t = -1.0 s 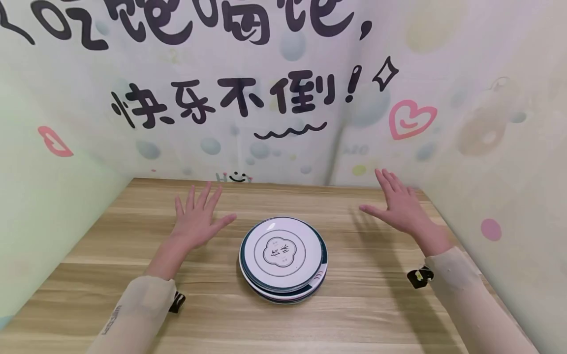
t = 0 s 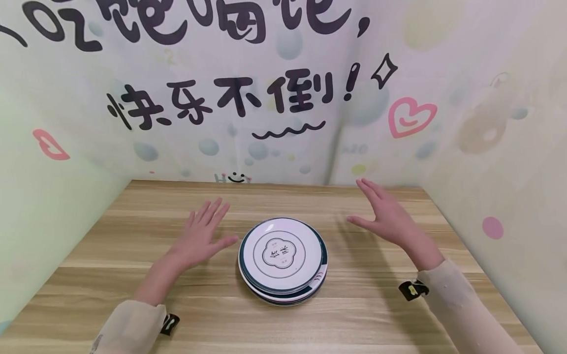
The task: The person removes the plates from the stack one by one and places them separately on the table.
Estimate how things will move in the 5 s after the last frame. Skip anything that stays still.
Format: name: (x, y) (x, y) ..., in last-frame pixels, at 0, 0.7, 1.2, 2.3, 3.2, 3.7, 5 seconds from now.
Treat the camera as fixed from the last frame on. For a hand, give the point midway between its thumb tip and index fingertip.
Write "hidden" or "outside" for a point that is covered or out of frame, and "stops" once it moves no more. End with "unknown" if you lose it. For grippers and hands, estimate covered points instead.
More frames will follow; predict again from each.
white plate with cloud emblem: (279, 254) (279, 254) (279, 254) (280, 253) (290, 250) (297, 245) (312, 217)
left hand: (232, 220) (246, 244) (250, 253) unknown
right hand: (353, 200) (337, 211) (324, 225) (316, 239) (323, 236) (329, 232) (345, 213)

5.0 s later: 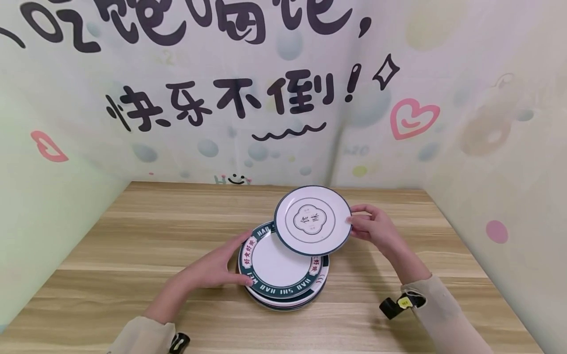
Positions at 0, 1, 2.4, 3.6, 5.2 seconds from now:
white plate with cloud emblem: (312, 219) (323, 206) (326, 204) (323, 207) (322, 208)

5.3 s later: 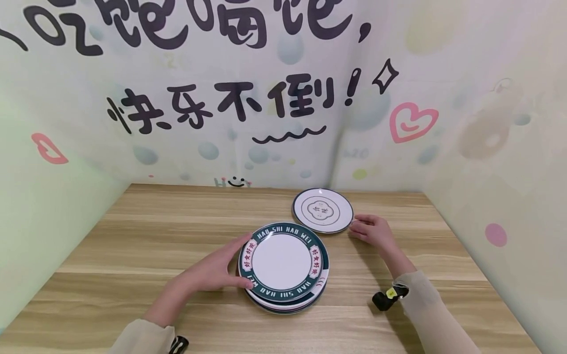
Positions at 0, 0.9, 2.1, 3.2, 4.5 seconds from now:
right hand: (352, 219) (348, 222) (337, 226) (329, 233) (320, 243)

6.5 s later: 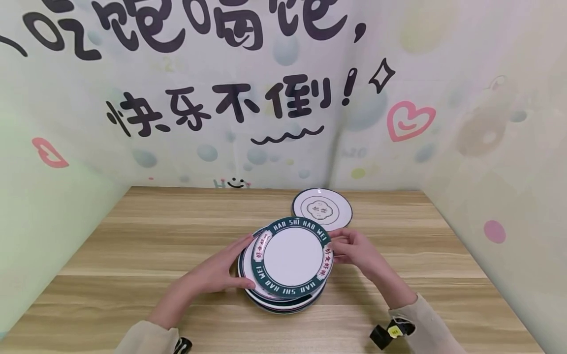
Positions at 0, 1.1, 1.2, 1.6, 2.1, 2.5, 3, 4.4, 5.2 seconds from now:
plate with green lettered rim: (292, 257) (303, 242) (304, 241) (310, 235) (317, 226) (324, 222) (335, 214) (361, 206) (370, 200)
right hand: (326, 241) (339, 231) (340, 231) (344, 226) (352, 221) (358, 218) (366, 215) (387, 212) (395, 210)

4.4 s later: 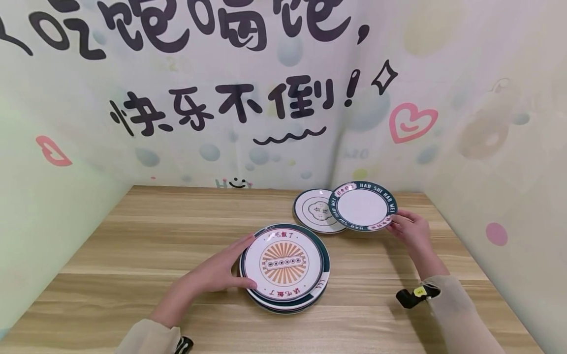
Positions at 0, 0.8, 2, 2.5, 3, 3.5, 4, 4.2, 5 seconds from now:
plate with green lettered rim: (362, 206) (372, 201) (381, 203) (382, 205) stops
right hand: (389, 213) (396, 211) (402, 214) (402, 216) (404, 222) (403, 223) (406, 223) (406, 222) (397, 223)

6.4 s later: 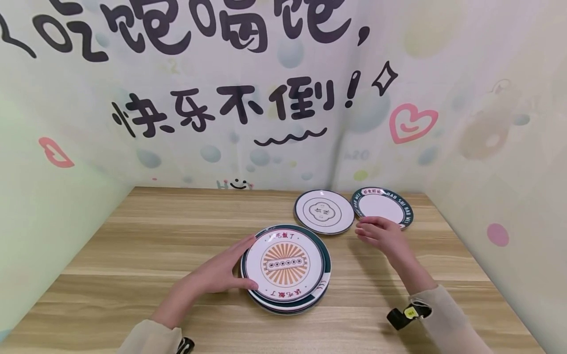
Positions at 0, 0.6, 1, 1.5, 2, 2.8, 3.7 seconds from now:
plate with orange sunburst: (284, 264) (284, 264) (284, 264) (289, 264) (289, 263) (291, 261) (304, 257)
right hand: (359, 222) (342, 227) (332, 233) (323, 242) (322, 250) (321, 248) (332, 240)

